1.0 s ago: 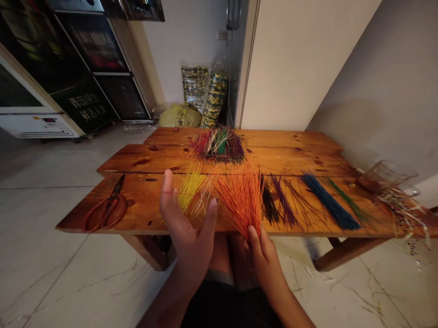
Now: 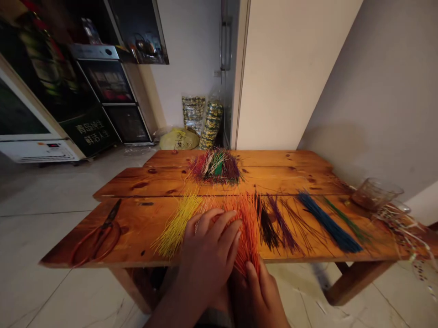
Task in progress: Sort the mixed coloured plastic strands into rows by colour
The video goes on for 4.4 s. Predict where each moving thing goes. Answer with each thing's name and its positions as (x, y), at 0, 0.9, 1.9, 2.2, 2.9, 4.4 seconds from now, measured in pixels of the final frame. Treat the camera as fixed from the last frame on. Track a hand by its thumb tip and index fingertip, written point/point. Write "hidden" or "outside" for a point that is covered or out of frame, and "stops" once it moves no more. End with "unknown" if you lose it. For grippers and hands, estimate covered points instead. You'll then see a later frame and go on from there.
bundle of orange plastic strands: (246, 239) (250, 240) (249, 239) (243, 237) (273, 221) (239, 219)
left hand: (239, 229)/(245, 220) (231, 244)/(246, 227) (241, 227)/(241, 230) (230, 212)/(230, 215) (234, 219)/(231, 220) unknown
right hand: (247, 265)/(245, 250) (251, 267)/(246, 249) (250, 266)/(246, 247) (246, 262)/(240, 253) (268, 242)/(266, 259) (239, 266)/(236, 239)

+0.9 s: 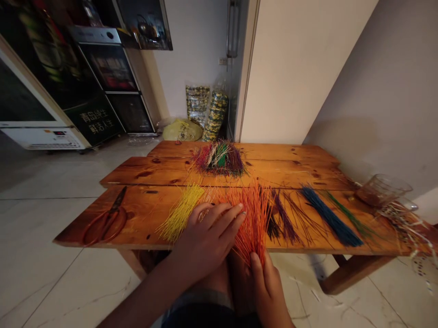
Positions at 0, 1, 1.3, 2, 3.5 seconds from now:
bundle of orange plastic strands: (252, 230) (251, 228) (244, 227) (276, 212) (241, 210)
left hand: (234, 232)/(249, 216) (244, 217)/(244, 219) (234, 201)/(234, 205) (238, 209)/(234, 210) unknown
right hand: (252, 254)/(247, 239) (251, 253)/(247, 237) (247, 250)/(241, 242) (271, 231)/(267, 247) (240, 253)/(238, 228)

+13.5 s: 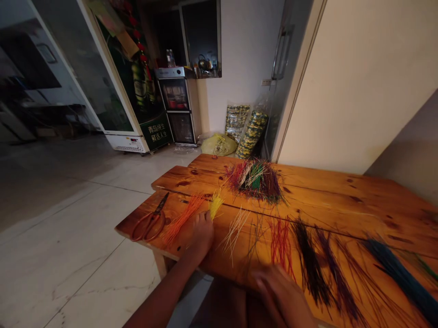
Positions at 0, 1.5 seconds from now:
right hand: (260, 283)/(252, 277) (270, 190)/(263, 189)

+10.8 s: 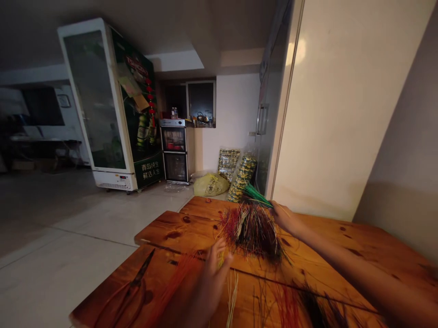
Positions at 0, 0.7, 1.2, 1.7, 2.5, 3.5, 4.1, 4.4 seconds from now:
bundle of green plastic strands: (263, 200) (250, 254) (230, 246) (247, 301) outside (217, 323) outside outside
left hand: (236, 250)/(231, 239) (247, 222)/(246, 239) (218, 204)/(222, 223) (241, 232)/(243, 263) (271, 290)/(263, 323) (233, 275)/(225, 294) (261, 314)/outside (269, 327)/outside
right hand: (269, 211)/(265, 207) (264, 284)/(251, 254) (284, 308)/(269, 301) (303, 303)/(288, 306) outside/(281, 284) (271, 227)/(273, 226) (252, 237)/(254, 253) (267, 226)/(281, 255)

